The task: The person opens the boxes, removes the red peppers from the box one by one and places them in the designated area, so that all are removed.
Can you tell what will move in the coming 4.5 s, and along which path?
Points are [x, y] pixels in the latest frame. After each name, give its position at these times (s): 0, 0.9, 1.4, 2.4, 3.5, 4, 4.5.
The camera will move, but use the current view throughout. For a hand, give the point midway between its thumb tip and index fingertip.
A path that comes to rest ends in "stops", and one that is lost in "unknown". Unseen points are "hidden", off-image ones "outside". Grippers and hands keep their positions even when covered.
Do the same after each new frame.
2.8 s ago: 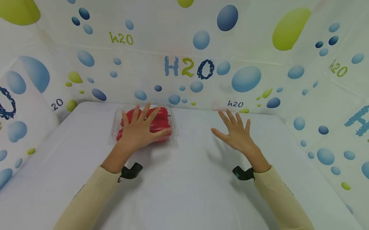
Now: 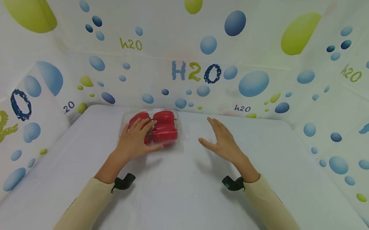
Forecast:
right hand: [197, 129] [186, 135] [183, 140] [177, 141] [175, 138] stops

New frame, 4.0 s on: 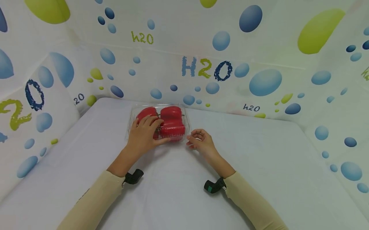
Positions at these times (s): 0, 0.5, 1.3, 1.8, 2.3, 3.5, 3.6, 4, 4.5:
left hand: [158, 130] [158, 131] [153, 131] [150, 133] [147, 131] [145, 134] [144, 134] [142, 134] [136, 128]

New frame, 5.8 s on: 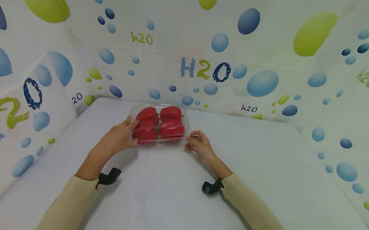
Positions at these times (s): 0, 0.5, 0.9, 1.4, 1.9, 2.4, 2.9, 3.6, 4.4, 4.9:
left hand: [130, 131] [129, 131] [129, 131] [129, 132] [127, 131] [126, 130] [126, 131] [123, 128] stops

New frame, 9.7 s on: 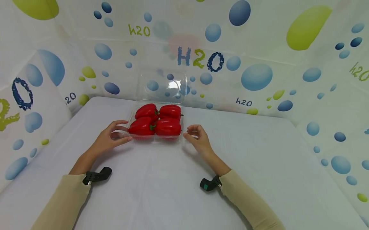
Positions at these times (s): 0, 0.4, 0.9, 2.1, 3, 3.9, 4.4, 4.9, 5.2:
right hand: [180, 131] [179, 131] [176, 129] [167, 125] [162, 127] [162, 127] [163, 127] stops

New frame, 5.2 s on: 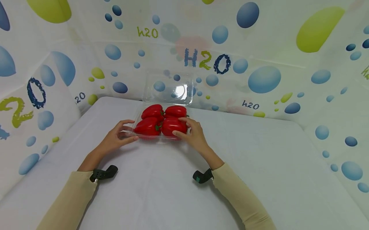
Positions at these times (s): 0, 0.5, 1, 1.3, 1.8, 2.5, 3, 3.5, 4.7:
red bell pepper: [174, 128] [175, 125] [175, 125] [175, 124] [175, 124] [171, 126] [168, 128] [163, 133] [155, 142]
right hand: [170, 125] [171, 122] [171, 122] [171, 121] [170, 121] [167, 123] [163, 126] [159, 130] [150, 139]

